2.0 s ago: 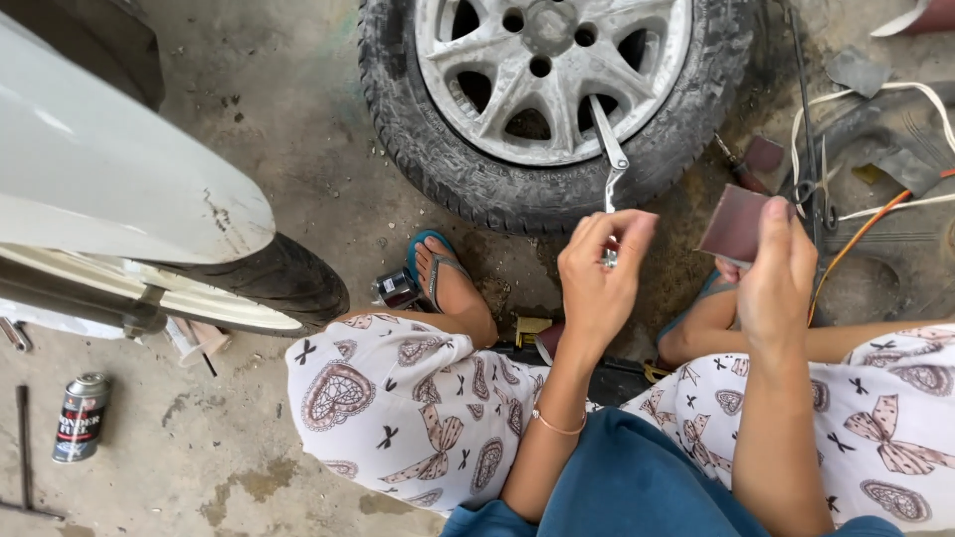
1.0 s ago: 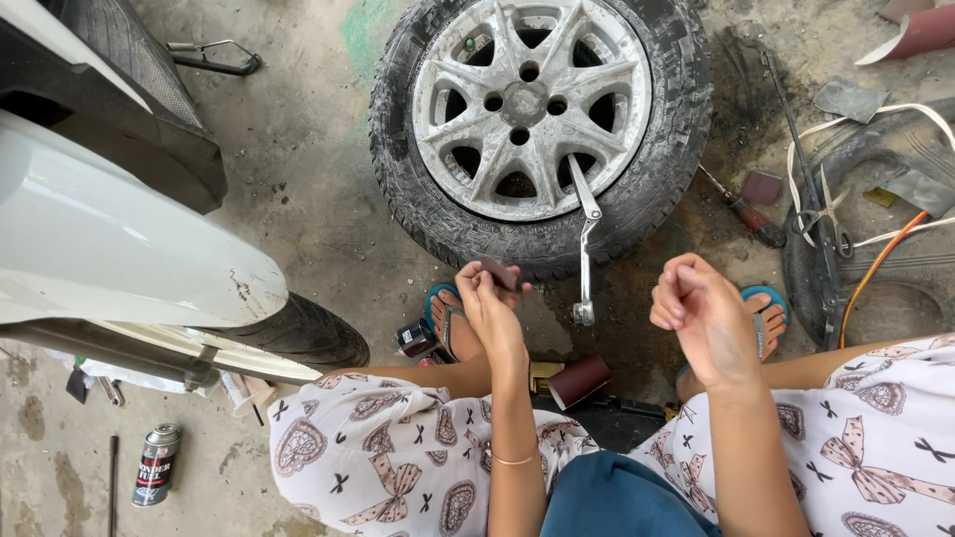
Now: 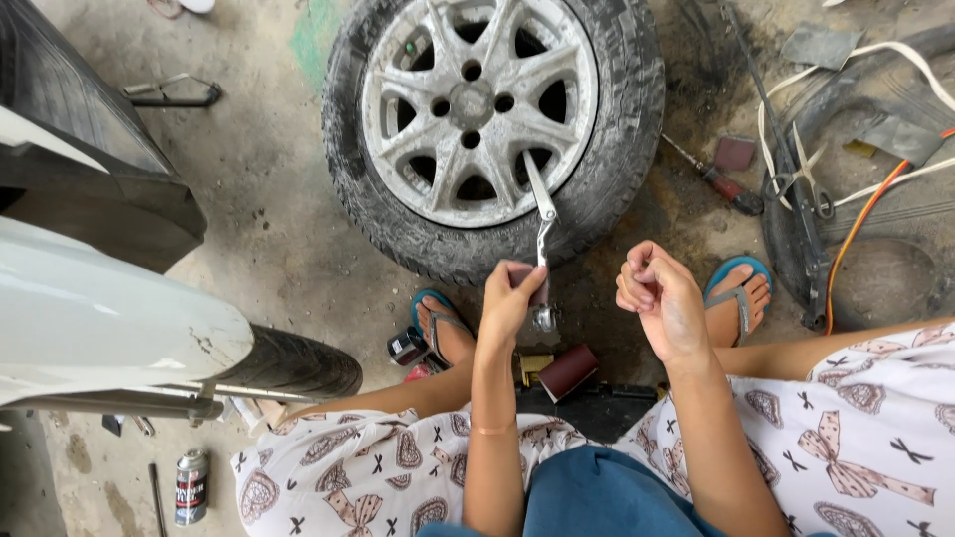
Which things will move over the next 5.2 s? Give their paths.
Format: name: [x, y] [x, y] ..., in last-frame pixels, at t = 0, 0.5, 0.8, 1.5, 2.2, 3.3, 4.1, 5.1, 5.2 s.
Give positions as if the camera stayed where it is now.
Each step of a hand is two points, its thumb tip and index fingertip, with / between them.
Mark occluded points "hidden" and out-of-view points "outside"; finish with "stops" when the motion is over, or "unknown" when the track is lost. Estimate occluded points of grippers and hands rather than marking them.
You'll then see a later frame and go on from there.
small maroon sandpaper piece: [530, 280] [535, 280] [532, 289] [535, 268] [540, 288] [546, 291] [534, 278] [514, 258] [511, 268]
left hand: [549, 267]/[539, 275] [548, 255]/[537, 266] [551, 276]/[540, 286] [549, 250]/[543, 260] [548, 264]/[544, 278] [547, 272]/[540, 285] [535, 257]/[533, 271] [510, 240]/[501, 254] [491, 252]/[493, 270]
right hand: [638, 278]/[637, 268] [637, 274]/[638, 266] [640, 274]/[641, 264] [648, 269]/[651, 260] [650, 275]/[653, 268] [660, 278]/[665, 271] [640, 288]/[643, 279] [635, 282]/[636, 277] [631, 287]/[633, 284]

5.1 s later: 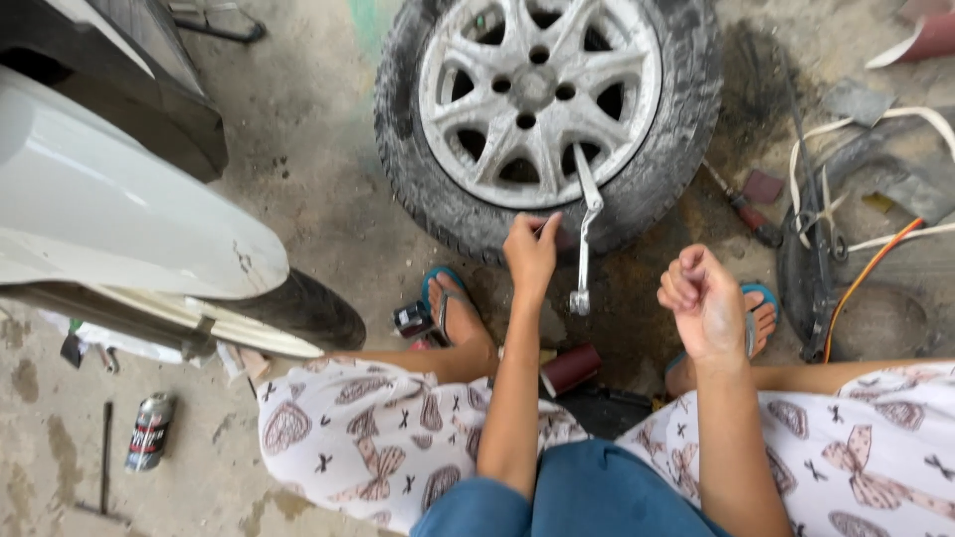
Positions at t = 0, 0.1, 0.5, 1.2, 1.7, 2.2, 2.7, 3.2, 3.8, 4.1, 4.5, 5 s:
small maroon sandpaper piece: [560, 236] [561, 243] [612, 266] [596, 248] [594, 260] [590, 226] [596, 238] [590, 265] [588, 223] [590, 254] [592, 256] [588, 229]
left hand: [560, 217]/[546, 230] [545, 223]/[541, 242] [558, 261]/[563, 249] [579, 261]/[595, 289] stops
right hand: [686, 273]/[689, 268] [679, 278]/[682, 275] [610, 252]/[597, 266] [572, 244]/[601, 261] [573, 258]/[591, 261] [570, 223]/[594, 236] [577, 237]/[594, 238] [570, 260]/[591, 277] [567, 219]/[591, 228] [574, 253]/[595, 264] [573, 253]/[594, 267] [573, 223]/[594, 244]

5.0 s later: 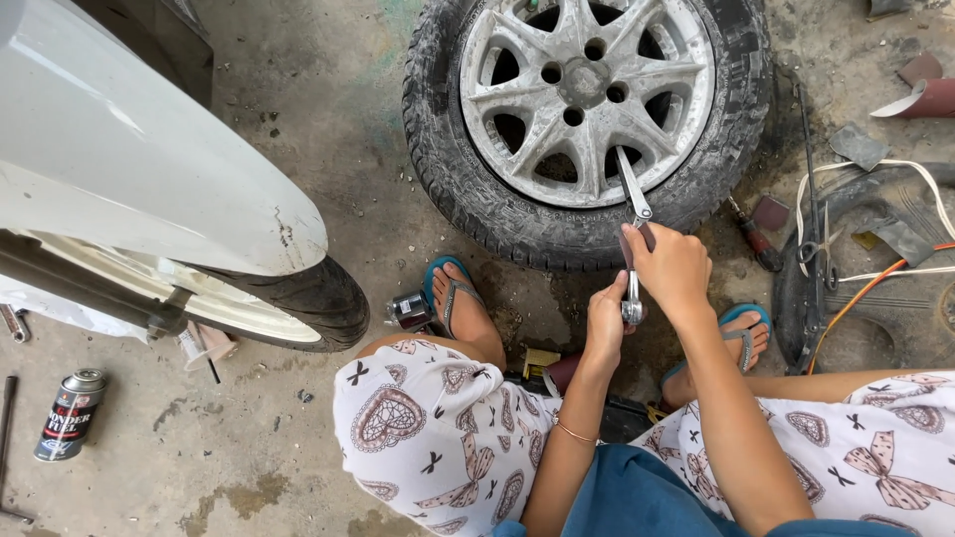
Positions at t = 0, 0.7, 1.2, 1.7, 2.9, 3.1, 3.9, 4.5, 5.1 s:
small maroon sandpaper piece: [640, 240] [643, 262] [642, 247] [634, 278] [640, 282] [642, 235] [643, 235] [645, 228] [647, 227]
right hand: [627, 232]/[642, 255] [628, 251]/[647, 282] [626, 236]/[645, 267] [613, 274]/[639, 299] [626, 269]/[649, 302] [627, 225]/[644, 252] [626, 226]/[650, 254] [632, 219]/[651, 242] [634, 217]/[651, 239]

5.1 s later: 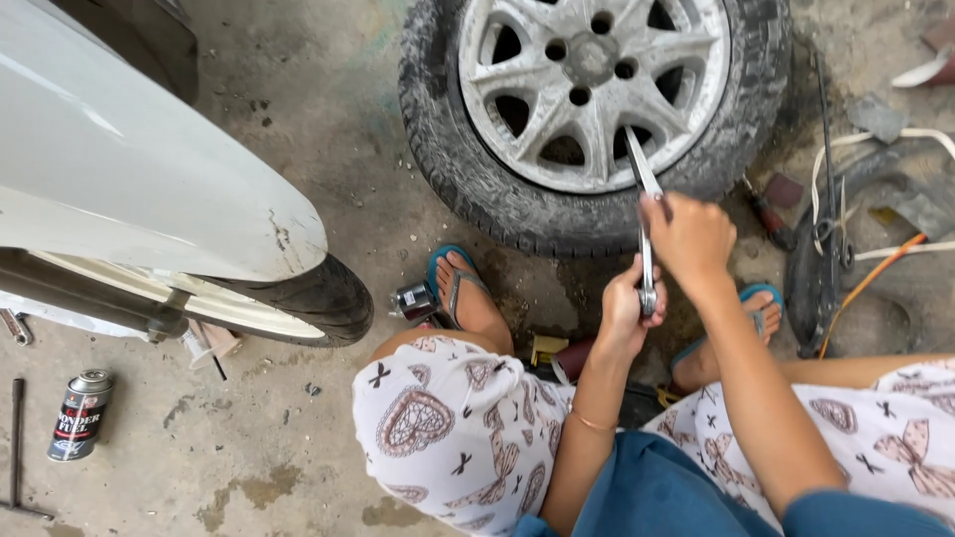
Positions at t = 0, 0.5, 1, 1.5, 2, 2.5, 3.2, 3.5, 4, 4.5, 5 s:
small maroon sandpaper piece: [658, 210] [658, 229] [648, 216] [664, 201] [737, 280] [757, 284] [743, 282] [746, 281] [741, 280] [730, 269] [669, 223]
left hand: [635, 253]/[657, 277] [636, 255]/[655, 278] [634, 254]/[654, 278] [635, 253]/[655, 276] [622, 244]/[635, 206] [657, 246]/[681, 234] [698, 240]/[706, 231] [725, 252]/[699, 216] [728, 262]/[704, 231] [743, 315]/[677, 246] [610, 265]/[613, 256]
right hand: [645, 201]/[663, 223] [645, 224]/[662, 241] [632, 213]/[649, 225] [657, 198]/[677, 216] [733, 262]/[731, 294] [750, 265]/[744, 313] [733, 264]/[728, 297] [737, 264]/[731, 293] [733, 261]/[725, 288] [722, 262]/[721, 267] [640, 225]/[664, 219]

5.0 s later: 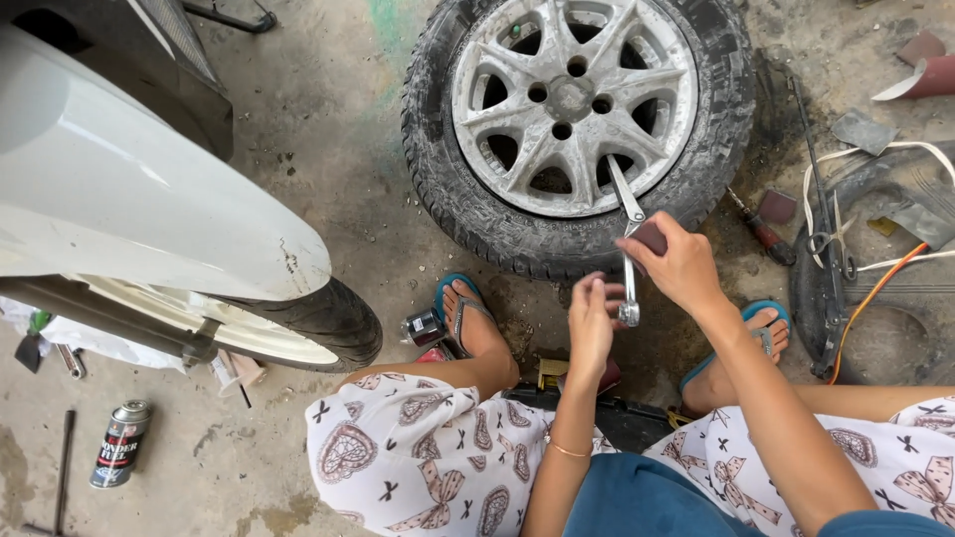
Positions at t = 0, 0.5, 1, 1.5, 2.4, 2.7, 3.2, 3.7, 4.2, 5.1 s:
small maroon sandpaper piece: [648, 240] [633, 252] [627, 243] [624, 262] [628, 231] [701, 239] [704, 271] [696, 271] [680, 269] [651, 278]
left hand: [596, 282]/[601, 274] [620, 280]/[640, 306] [619, 280]/[638, 307] [619, 281]/[635, 305] [618, 278]/[637, 307] [614, 263]/[627, 235] [627, 268]/[608, 235] [686, 265]/[623, 229] [577, 251]/[561, 246] [618, 273]/[638, 290]
right hand: [620, 243]/[643, 236] [612, 254]/[632, 257] [611, 245]/[629, 246] [611, 265]/[629, 266] [607, 232]/[628, 230] [694, 217]/[696, 236] [697, 267]/[704, 259] [691, 268]/[688, 262] [677, 263]/[675, 262] [629, 273]/[650, 284]

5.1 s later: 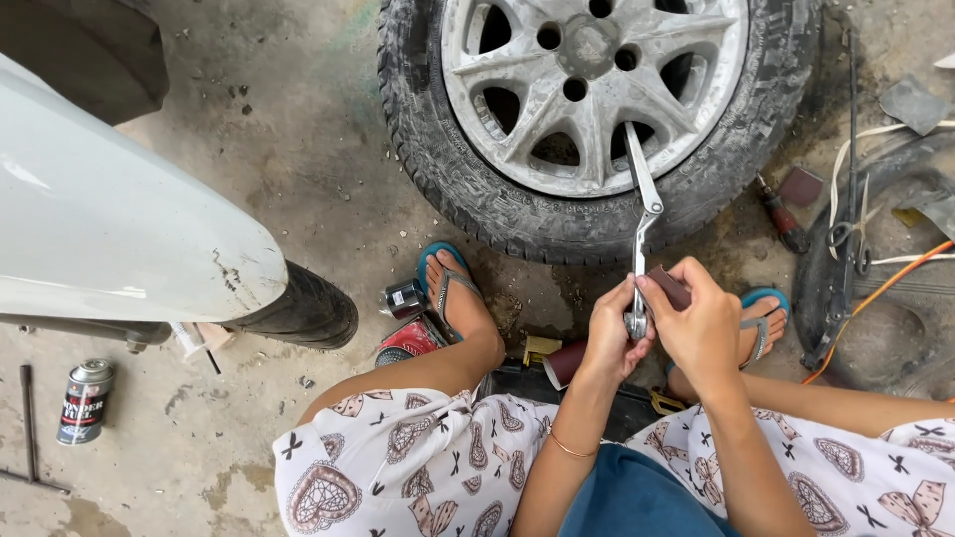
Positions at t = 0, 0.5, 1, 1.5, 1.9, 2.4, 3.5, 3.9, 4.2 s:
small maroon sandpaper piece: [667, 289] [654, 251] [668, 288] [658, 250] [656, 260] [660, 294] [664, 285] [659, 287] [657, 249]
right hand: [641, 280]/[664, 295] [627, 245]/[655, 257] [637, 279]/[663, 293] [629, 245]/[658, 256] [628, 253]/[655, 259] [625, 288]/[653, 299] [633, 279]/[660, 291] [628, 285]/[656, 295] [637, 247]/[662, 256]

